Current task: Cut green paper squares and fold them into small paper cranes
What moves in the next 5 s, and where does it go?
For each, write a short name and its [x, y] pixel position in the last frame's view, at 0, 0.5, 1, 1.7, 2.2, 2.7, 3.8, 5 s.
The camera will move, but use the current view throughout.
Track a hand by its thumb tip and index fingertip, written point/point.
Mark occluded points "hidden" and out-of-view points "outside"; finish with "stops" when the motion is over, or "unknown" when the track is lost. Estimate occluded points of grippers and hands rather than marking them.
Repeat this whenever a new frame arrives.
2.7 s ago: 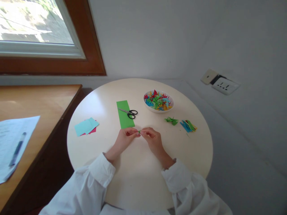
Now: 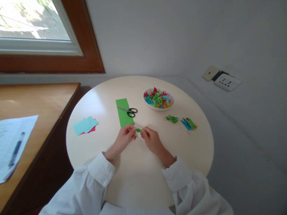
small green paper crane: [139, 130] [139, 132] [140, 132] [139, 131] [163, 125] [173, 124] [172, 127] [172, 127]
left hand: [138, 128]/[135, 133] [138, 129]/[135, 137] [137, 129]/[136, 135] [136, 127]/[135, 134] [136, 128]/[135, 132] [136, 128]/[134, 132] [134, 129]/[133, 133] [132, 141]/[133, 132]
right hand: [142, 130]/[143, 137] [141, 130]/[143, 138] [143, 132]/[142, 138] [142, 132]/[142, 138] [164, 126]/[164, 133] [176, 125]/[176, 130] [177, 129]/[172, 125] [134, 122]/[131, 116]

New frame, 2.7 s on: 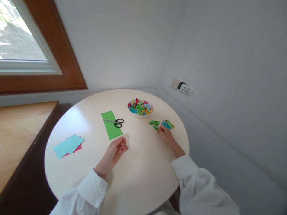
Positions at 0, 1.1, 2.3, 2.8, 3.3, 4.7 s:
black-handled scissors: [115, 122] [115, 122] [117, 126] [129, 121] [130, 127] [130, 127]
green paper strip: [112, 125] [112, 125] [113, 129] [110, 133] [116, 137] [127, 143]
left hand: [125, 137]/[123, 141] [123, 138]/[122, 142] [123, 151]/[123, 142] [118, 152]/[117, 147] [116, 157]/[115, 149] [113, 160]/[116, 159]
right hand: [158, 128]/[159, 132] [160, 131]/[156, 129] [122, 131]/[119, 127] [128, 127]/[127, 123] [119, 150]/[115, 143] [123, 164]/[120, 151]

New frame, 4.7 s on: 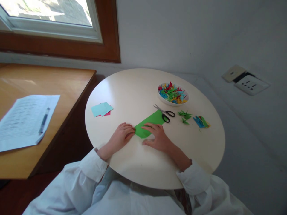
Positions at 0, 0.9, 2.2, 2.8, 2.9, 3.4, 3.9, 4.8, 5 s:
left hand: [134, 134]/[137, 134] [131, 138]/[135, 132] [132, 139]/[134, 133] [132, 139]/[135, 133] [132, 139]/[135, 133] [132, 139]/[134, 133] [132, 138]/[133, 133] [139, 148]/[141, 136] [139, 149]/[142, 137]
right hand: [142, 141]/[141, 129] [144, 128]/[143, 129] stops

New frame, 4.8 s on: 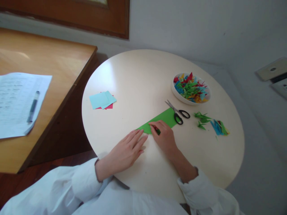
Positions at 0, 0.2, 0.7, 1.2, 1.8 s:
left hand: [143, 151]/[147, 137] [144, 153]/[148, 139] [146, 151]/[146, 134] [149, 149]/[148, 133] [151, 147]/[153, 135]

